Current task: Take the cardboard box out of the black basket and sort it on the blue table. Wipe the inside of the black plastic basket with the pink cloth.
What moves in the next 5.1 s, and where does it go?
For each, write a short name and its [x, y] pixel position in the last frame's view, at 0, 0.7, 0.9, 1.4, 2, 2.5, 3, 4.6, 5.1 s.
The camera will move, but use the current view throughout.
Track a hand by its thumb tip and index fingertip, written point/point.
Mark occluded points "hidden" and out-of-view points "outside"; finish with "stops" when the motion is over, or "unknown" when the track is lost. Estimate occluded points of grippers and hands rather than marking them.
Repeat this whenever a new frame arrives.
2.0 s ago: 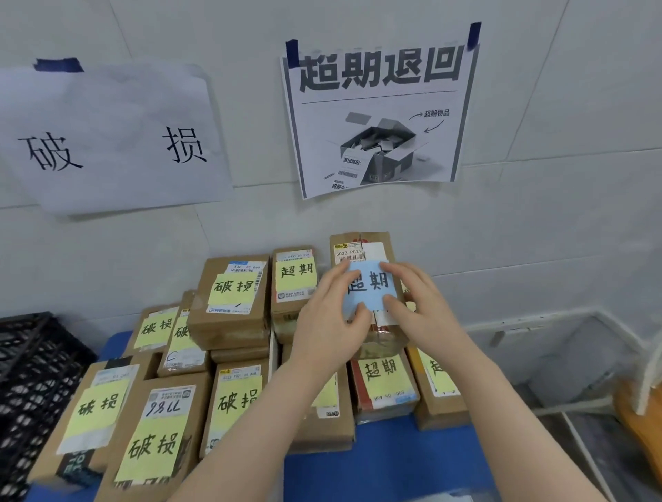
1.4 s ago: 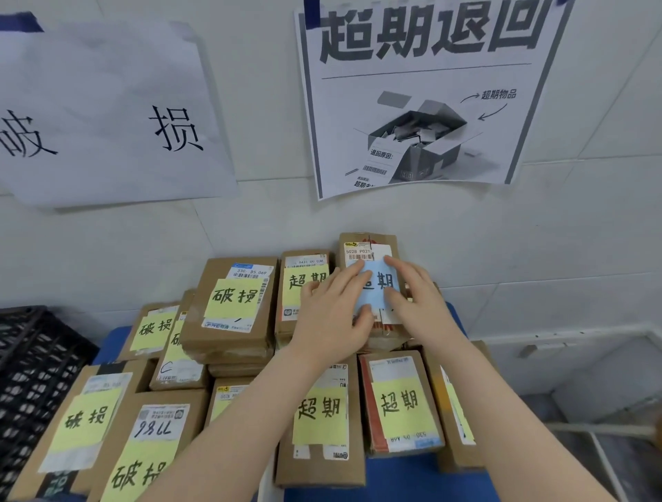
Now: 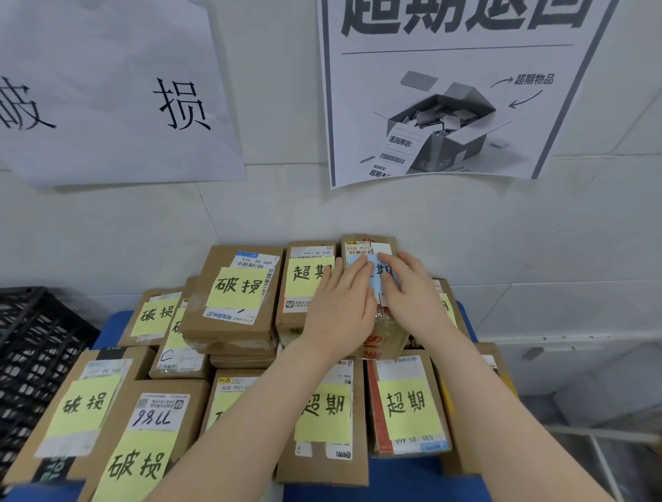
black plastic basket: [33, 367] [33, 367] [33, 367] [33, 367] [33, 367] [33, 367] [33, 367] outside outside
left hand: [369, 284]/[368, 256] [367, 286]/[361, 258] [366, 286]/[360, 258] [181, 347]/[177, 291] outside outside outside outside outside
right hand: [386, 272]/[380, 251] [389, 286]/[379, 264] [389, 285]/[379, 263] [298, 338]/[284, 296] outside outside outside outside unknown

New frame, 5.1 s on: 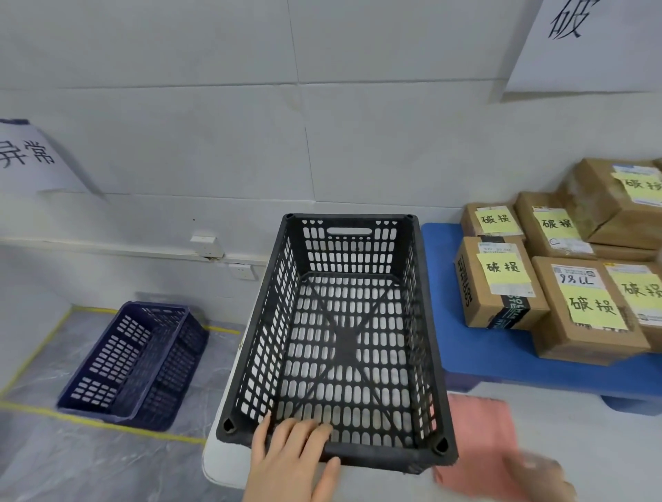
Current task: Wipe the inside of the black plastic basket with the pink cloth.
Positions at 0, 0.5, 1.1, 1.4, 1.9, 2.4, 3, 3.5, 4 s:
black plastic basket: [344, 336] [352, 351] [352, 351] [352, 351] [352, 351] [342, 340] [347, 317] [351, 310] [353, 315]
pink cloth: [479, 445] [476, 445] [523, 426] [582, 393] [389, 295] [371, 285] [308, 223] [309, 226] [378, 224]
left hand: [334, 477]/[332, 452] [404, 414]/[397, 376] [480, 442]/[468, 445] [541, 367]/[503, 331] [343, 281]/[329, 244] [282, 295]/[264, 259] [271, 307]/[264, 268] [278, 272]/[283, 235] [279, 269]/[282, 236]

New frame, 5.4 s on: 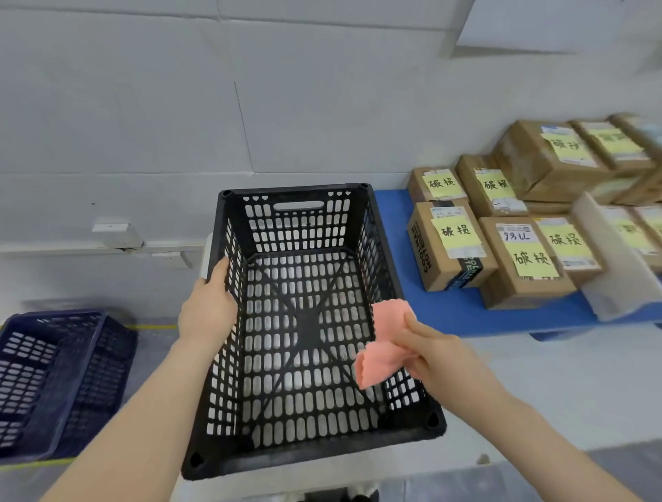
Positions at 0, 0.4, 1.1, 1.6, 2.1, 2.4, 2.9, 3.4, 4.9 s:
black plastic basket: [308, 326] [306, 325] [306, 296] [308, 298] [310, 318] [305, 322] [306, 308] [296, 274] [303, 273]
pink cloth: [386, 344] [420, 395] [230, 193] [352, 187] [384, 278] [439, 428] [420, 379] [395, 345] [216, 385]
left hand: [221, 289]/[224, 254] [218, 290]/[223, 252] [218, 297]/[214, 250] [218, 296]/[212, 250] [219, 291]/[219, 251] [220, 290]/[222, 253] [214, 340]/[221, 300] [215, 315]/[220, 283] [206, 306]/[205, 280]
right hand: [407, 357]/[386, 341] [435, 396]/[414, 390] [248, 201]/[229, 187] [359, 195]/[362, 192] [390, 295]/[386, 282] [442, 433]/[414, 411] [430, 385]/[410, 381] [421, 354]/[393, 337] [243, 382]/[208, 372]

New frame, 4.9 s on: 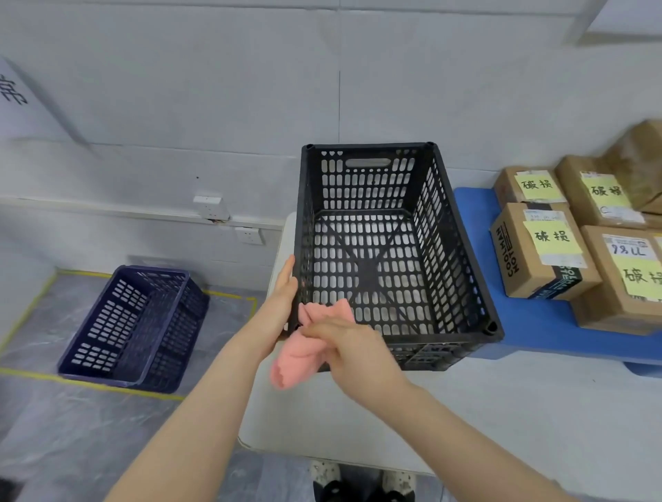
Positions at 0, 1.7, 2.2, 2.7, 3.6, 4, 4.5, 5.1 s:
black plastic basket: [383, 259] hidden [381, 278] [381, 273] [379, 274] [380, 277] [385, 316] [378, 287]
pink cloth: [306, 344] [296, 181] [294, 287] [310, 212] [294, 294] [383, 318] [375, 241] [327, 198]
right hand: [330, 345]/[300, 331] [292, 177]/[299, 180] [317, 278]/[285, 278] [302, 214]/[308, 205] [321, 288]/[296, 285] [387, 323]/[373, 312] [375, 243]/[375, 232] [337, 225]/[322, 197]

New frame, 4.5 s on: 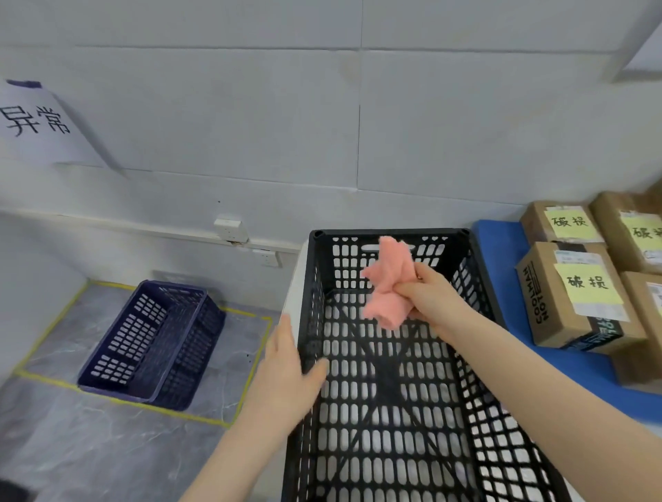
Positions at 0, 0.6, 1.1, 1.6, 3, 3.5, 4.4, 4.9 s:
black plastic basket: [398, 367] [393, 330] [394, 333] [393, 333] [392, 340] [392, 341] [395, 344] [399, 340]
pink cloth: [390, 283] [343, 232] [342, 277] [358, 295] [409, 273] [420, 284] [395, 267] [348, 290]
left hand: [320, 356]/[283, 309] [313, 286]/[304, 236] [317, 283]/[305, 236] [319, 283]/[306, 236] [315, 283]/[307, 236] [316, 281]/[307, 237] [322, 283]/[306, 235] [323, 280]/[306, 237]
right hand: [389, 285]/[390, 272] [352, 260]/[338, 231] [357, 277]/[348, 258] [375, 309]/[358, 291] [418, 280]/[414, 263] [423, 307]/[431, 280] [406, 271]/[405, 264] [343, 297]/[331, 284]

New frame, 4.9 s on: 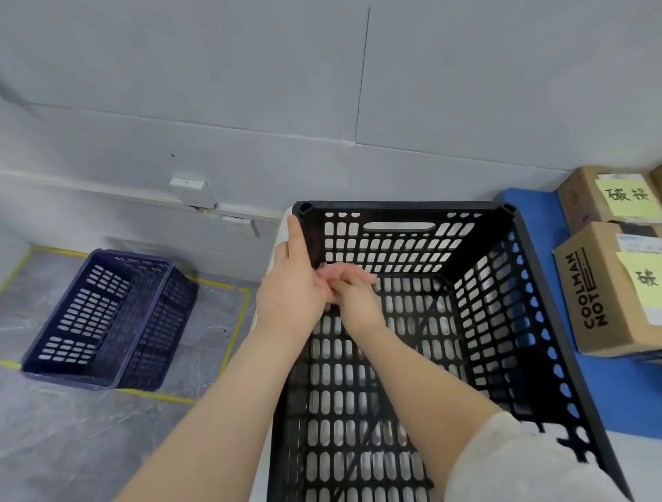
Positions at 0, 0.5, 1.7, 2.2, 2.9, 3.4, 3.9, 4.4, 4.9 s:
black plastic basket: [416, 357] [413, 356] [407, 352] [404, 359] [408, 382] [412, 408] [412, 400] [422, 402] [420, 400]
pink cloth: [342, 276] [359, 243] [400, 285] [468, 210] [425, 303] [472, 240] [455, 309] [454, 361] [543, 290]
left hand: [312, 271]/[288, 210] [302, 281]/[287, 210] [301, 281]/[290, 211] [302, 281]/[289, 208] [320, 248]/[288, 204] [298, 352]/[303, 290] [296, 352]/[300, 292] [307, 351]/[314, 293] [308, 343]/[311, 287]
right hand: [335, 285]/[320, 268] [370, 256]/[357, 239] [405, 300]/[392, 279] [473, 211]/[470, 197] [432, 312]/[431, 283] [472, 291]/[467, 256] [450, 301]/[445, 280] [450, 337]/[440, 308] [495, 315]/[492, 297]

